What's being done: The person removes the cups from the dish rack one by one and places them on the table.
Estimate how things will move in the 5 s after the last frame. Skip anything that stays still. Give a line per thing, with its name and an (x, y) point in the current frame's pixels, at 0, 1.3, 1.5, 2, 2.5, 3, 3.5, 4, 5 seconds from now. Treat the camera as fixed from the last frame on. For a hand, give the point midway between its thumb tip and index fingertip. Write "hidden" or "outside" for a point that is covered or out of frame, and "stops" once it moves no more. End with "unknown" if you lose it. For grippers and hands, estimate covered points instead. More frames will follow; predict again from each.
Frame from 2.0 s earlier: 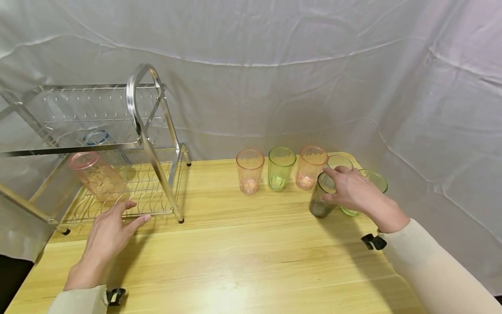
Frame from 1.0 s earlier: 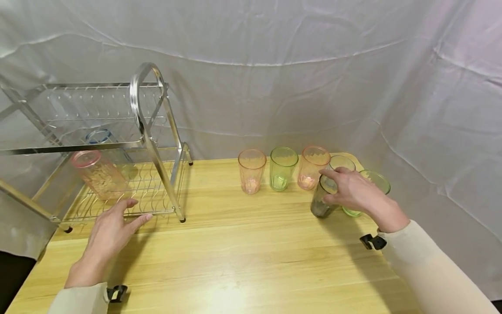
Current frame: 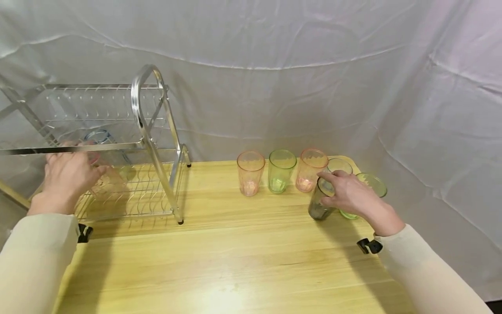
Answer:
pink translucent cup: (100, 178) (101, 178) (102, 180) (106, 195) (144, 216) (196, 210) (229, 210) (242, 213) (245, 215)
left hand: (105, 162) (101, 173) (103, 174) (104, 189) (147, 207) (187, 203) (216, 207) (228, 211) (232, 215)
right hand: (320, 186) (320, 185) (320, 185) (320, 182) (313, 181) (294, 186) (274, 200) (263, 209) (264, 211)

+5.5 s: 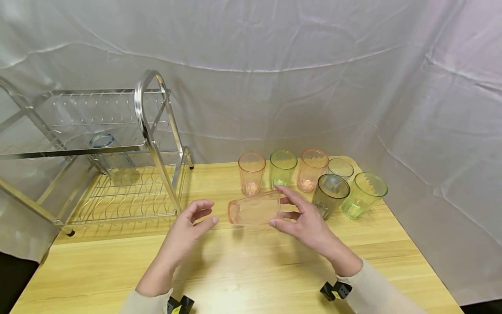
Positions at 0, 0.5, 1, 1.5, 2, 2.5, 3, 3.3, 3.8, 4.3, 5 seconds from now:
pink translucent cup: (256, 209) (272, 199) (282, 198) (288, 192) (291, 199) stops
left hand: (217, 211) (171, 211) (160, 209) (159, 201) (161, 202) (161, 203) (161, 203) (161, 204) (161, 204) (161, 203) (129, 168)
right hand: (273, 204) (285, 193) (285, 192) stops

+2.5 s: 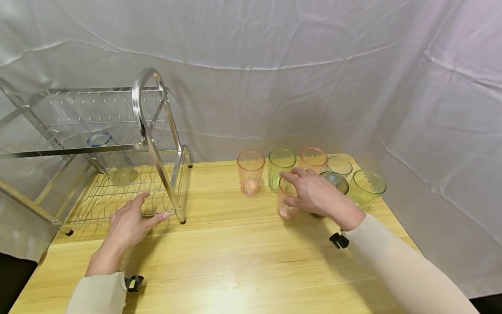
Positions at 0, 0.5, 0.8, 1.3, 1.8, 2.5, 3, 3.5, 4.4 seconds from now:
pale blue translucent cup: (112, 159) (112, 159) (112, 159) (112, 159) (112, 159) (112, 159) (112, 159) (110, 156) (109, 176)
left hand: (160, 202) (160, 202) (160, 202) (160, 203) (160, 202) (127, 167) (115, 146) (119, 146) (108, 156)

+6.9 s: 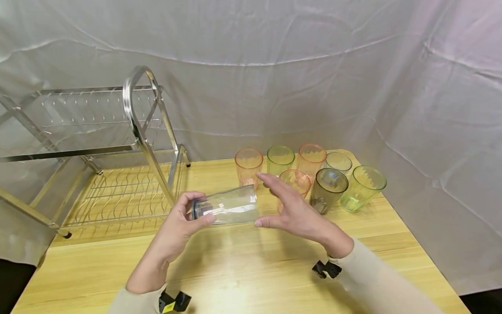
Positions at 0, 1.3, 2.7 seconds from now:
pale blue translucent cup: (226, 207) (237, 206) (251, 198)
left hand: (211, 207) (220, 205) (161, 202)
right hand: (257, 198) (251, 200) (247, 188)

